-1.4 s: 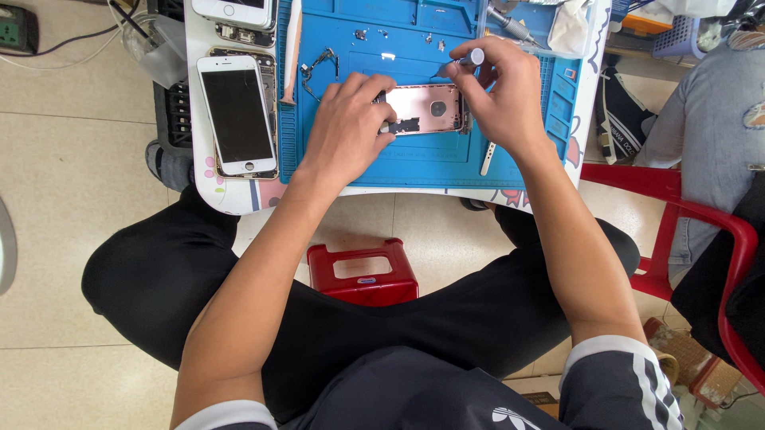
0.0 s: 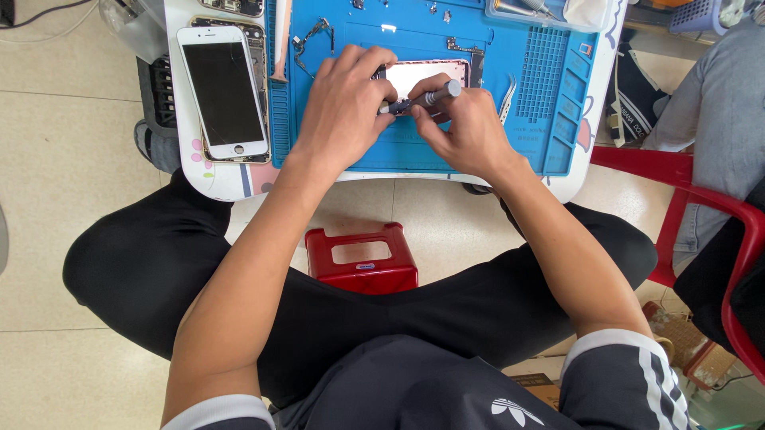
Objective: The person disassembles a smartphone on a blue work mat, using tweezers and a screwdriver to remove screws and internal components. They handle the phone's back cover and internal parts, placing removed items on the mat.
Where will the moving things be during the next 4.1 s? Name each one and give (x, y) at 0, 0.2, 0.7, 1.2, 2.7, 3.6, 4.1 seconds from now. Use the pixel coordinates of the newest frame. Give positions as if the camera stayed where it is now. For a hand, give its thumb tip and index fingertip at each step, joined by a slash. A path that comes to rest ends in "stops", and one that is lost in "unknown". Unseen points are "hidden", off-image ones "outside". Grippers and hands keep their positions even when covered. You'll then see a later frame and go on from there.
gray precision screwdriver: (423, 99) (423, 100) (417, 105) (401, 108) (395, 110) (479, 63) outside
rose gold phone back housing: (421, 84) (420, 84) (421, 83) (417, 74) (409, 72) (425, 89) (425, 87)
right hand: (417, 108)/(414, 103) (417, 109)/(413, 100) (408, 110)/(408, 85) (416, 93)/(409, 94) (401, 89)/(392, 90) (493, 43)/(476, 33) outside

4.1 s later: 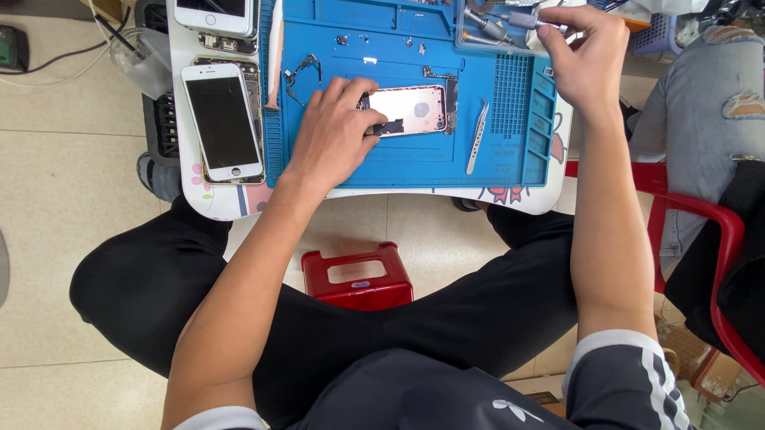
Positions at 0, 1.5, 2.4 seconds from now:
curved metal tweezers: (477, 137) (477, 137) (475, 105)
left hand: (375, 139)/(381, 119) (375, 136)/(380, 112) (360, 131)/(384, 78)
right hand: (545, 23)/(540, 15) (487, 121)/(500, 131) (478, 113)/(480, 105)

